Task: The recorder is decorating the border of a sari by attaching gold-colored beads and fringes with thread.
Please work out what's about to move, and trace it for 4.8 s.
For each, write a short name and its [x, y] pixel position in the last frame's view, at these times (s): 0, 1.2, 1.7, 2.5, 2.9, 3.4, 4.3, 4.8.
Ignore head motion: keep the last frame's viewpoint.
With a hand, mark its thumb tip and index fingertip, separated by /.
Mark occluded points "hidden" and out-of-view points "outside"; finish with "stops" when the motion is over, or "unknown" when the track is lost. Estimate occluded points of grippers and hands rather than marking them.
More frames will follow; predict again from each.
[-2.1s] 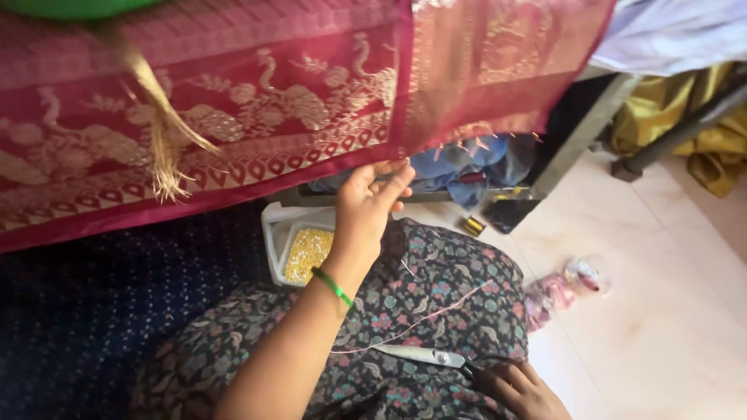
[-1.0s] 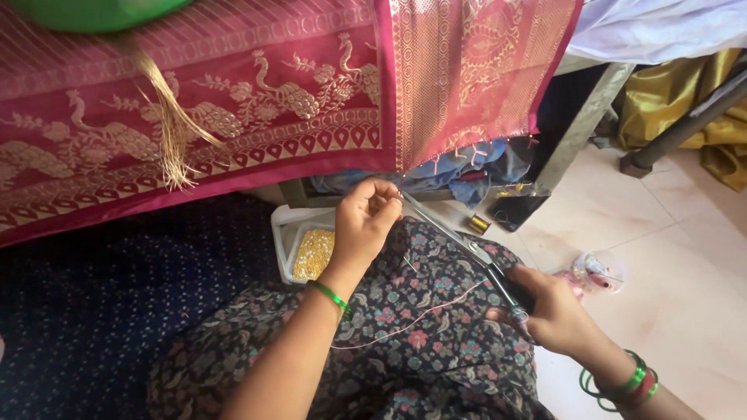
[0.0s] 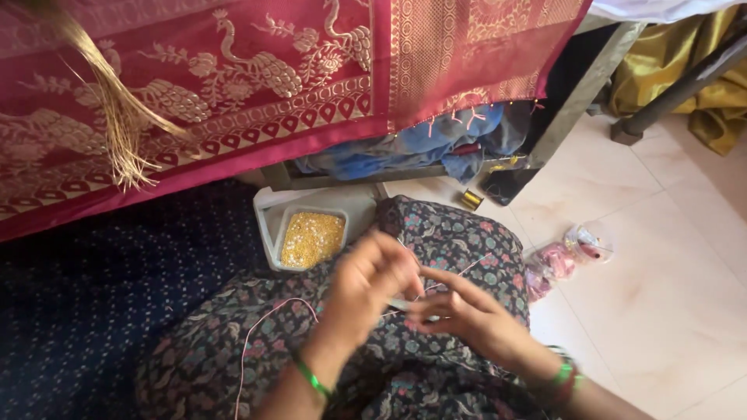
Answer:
needle with short pink thread: [420, 278] [502, 265] [467, 274] [416, 286] [398, 298] [393, 306] [395, 312] [409, 289]
small gold bead: hidden hidden hidden [297, 233] [390, 287] [387, 304] [391, 310] hidden
left hand: [407, 265]/[407, 267] [311, 250]/[319, 248] [305, 228]/[302, 227] [296, 236]/[293, 231] [380, 287]/[381, 283] [378, 308]/[389, 300] [378, 312]/[386, 305] [408, 298]/[412, 299]
right hand: [452, 298]/[425, 282] [521, 251]/[511, 240] [482, 270]/[472, 254] [435, 292]/[416, 285] [415, 306]/[406, 297] [406, 319]/[404, 309] [411, 327]/[403, 315] [415, 313]/[407, 281]

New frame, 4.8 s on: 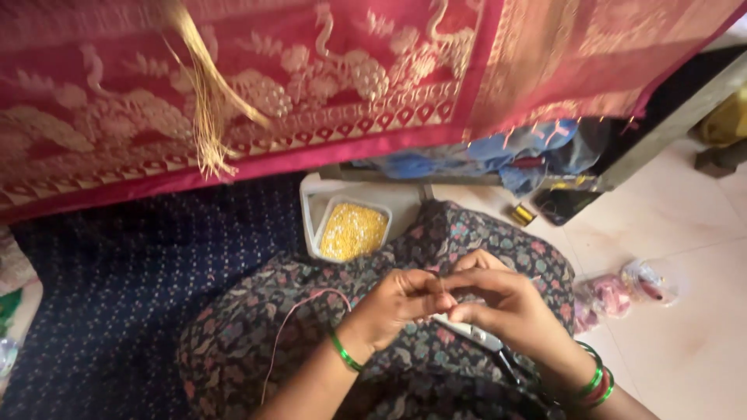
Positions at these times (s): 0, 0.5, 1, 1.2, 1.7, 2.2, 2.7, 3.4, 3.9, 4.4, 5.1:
pink and gold sari: [379, 70] [379, 70] [365, 87] [356, 86] [350, 84] [353, 80] [345, 78] [348, 81] stops
needle with short pink thread: [446, 292] [511, 181] [454, 210] [454, 210] [466, 202] [454, 197] [483, 203] [431, 253] [498, 275] [539, 275] [525, 262]
left hand: [444, 300]/[447, 302] [419, 179]/[420, 199] [437, 204]/[440, 206] [437, 205]/[440, 209] [432, 198]/[436, 204] [435, 193]/[440, 204] [423, 188]/[427, 206] [423, 189]/[422, 209] [430, 195]/[442, 195] [434, 193]/[443, 195] [436, 207]/[439, 204]
right hand: [451, 316]/[445, 283] [557, 187]/[553, 180] [456, 210]/[451, 197] [455, 211]/[455, 198] [490, 217]/[494, 209] [485, 194]/[470, 195] [494, 203]/[488, 205] [447, 253]/[445, 249] [502, 289]/[501, 283] [547, 286]/[545, 284] [536, 277]/[530, 269]

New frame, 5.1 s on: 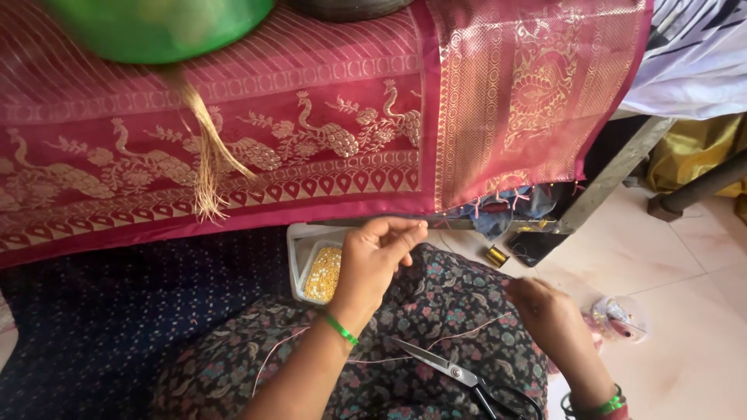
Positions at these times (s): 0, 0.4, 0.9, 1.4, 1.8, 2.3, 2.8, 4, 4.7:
needle with short pink thread: [505, 283] [427, 270] [412, 271] [407, 272] [498, 295] [456, 250] [436, 237] [429, 237] [432, 246]
small gold bead: hidden [423, 272] [408, 272] [415, 253] [419, 240] [424, 226] hidden hidden hidden
left hand: [421, 233]/[424, 230] [418, 281]/[421, 271] [406, 284]/[409, 277] [400, 276]/[402, 268] [410, 236]/[416, 238] [417, 242]/[424, 243] [428, 250]/[430, 233] [419, 250]/[418, 244] [414, 257]/[411, 259]
right hand: [517, 298]/[511, 291] [451, 277]/[437, 265] [445, 281]/[418, 266] [422, 294]/[402, 278] [505, 312]/[503, 305] [463, 271]/[458, 260] [443, 247]/[442, 237] [443, 255]/[438, 239] [455, 256]/[448, 254]

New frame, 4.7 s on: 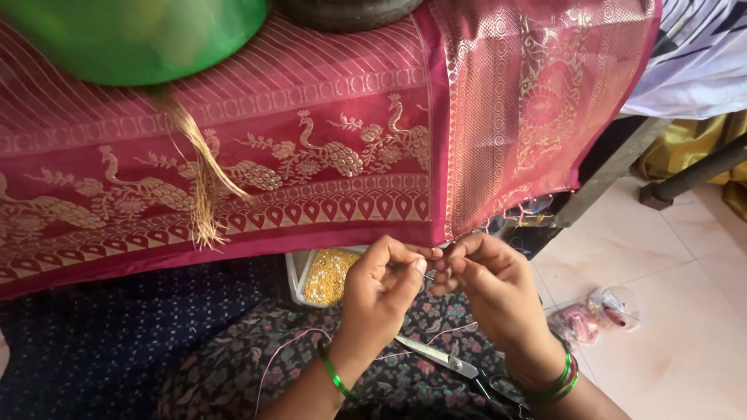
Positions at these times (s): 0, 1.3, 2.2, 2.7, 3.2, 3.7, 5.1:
black-handled metal scissors: [463, 367] [463, 367] [463, 367] [463, 367] [463, 367] [461, 373] [493, 289]
left hand: [420, 264]/[416, 266] [438, 283]/[436, 271] [427, 266]/[422, 262] [425, 265]/[424, 262] [413, 256]/[414, 257] [417, 213]/[423, 210] [401, 230]/[397, 231]
right hand: [462, 261]/[454, 259] [455, 274]/[459, 252] [442, 266]/[441, 251] [454, 266]/[450, 261] [466, 251]/[458, 251] [485, 380]/[479, 368] [500, 351]/[516, 317]

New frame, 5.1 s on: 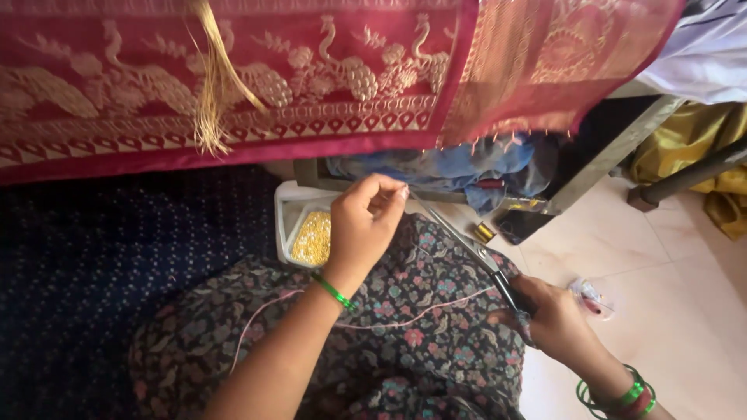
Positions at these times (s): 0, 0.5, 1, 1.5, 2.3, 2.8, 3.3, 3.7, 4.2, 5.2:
black-handled metal scissors: [488, 262] [446, 352] [424, 357] stops
long pink thread: [362, 327] [362, 327] [362, 327] [272, 302] [375, 328] [413, 253] [434, 236] [402, 262] [390, 265] [344, 260]
left hand: [404, 190]/[399, 191] [416, 253]/[413, 248] [208, 336]/[213, 335] [99, 378]/[76, 371] [362, 312]/[362, 305] [375, 262]/[380, 276] [256, 206]/[272, 219] [263, 260]/[258, 254] [314, 237]/[316, 236] [374, 287]/[377, 282]
right hand: [489, 322]/[508, 291] [491, 364]/[473, 337] [355, 324]/[353, 324] [303, 326]/[293, 308] [445, 295]/[442, 293] [608, 251]/[608, 256] [607, 270]/[605, 272] [586, 262]/[588, 268] [524, 264]/[527, 255] [408, 295]/[404, 288]

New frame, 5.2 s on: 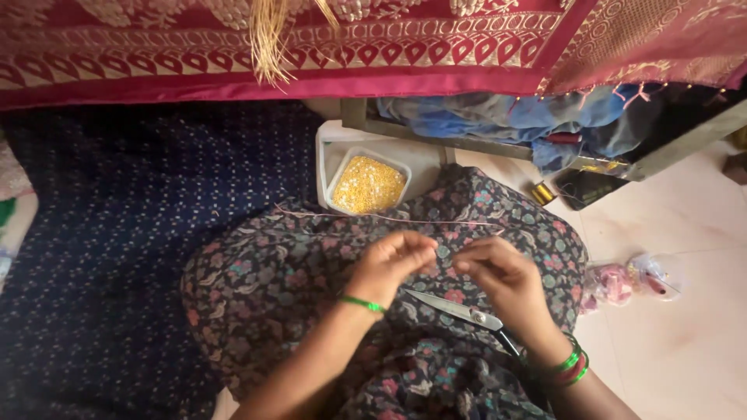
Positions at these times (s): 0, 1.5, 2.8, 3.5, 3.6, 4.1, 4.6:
pink and gold sari: [455, 35] [455, 35] [447, 26] [437, 22] [438, 19] [439, 34] [442, 41]
long pink thread: [403, 220] [532, 189] [468, 208] [465, 196] [466, 198] [520, 208] [530, 233]
left hand: [426, 253]/[430, 247] [457, 139]/[457, 156] [463, 159]/[465, 173] [454, 148]/[457, 176] [451, 145]/[453, 177] [451, 153]/[430, 196] [469, 168]/[477, 166]
right hand: [463, 264]/[460, 256] [715, 174]/[712, 178] [528, 199]/[523, 192] [483, 149]/[486, 136] [484, 161]/[485, 155] [573, 271]/[574, 267] [600, 321]/[601, 324]

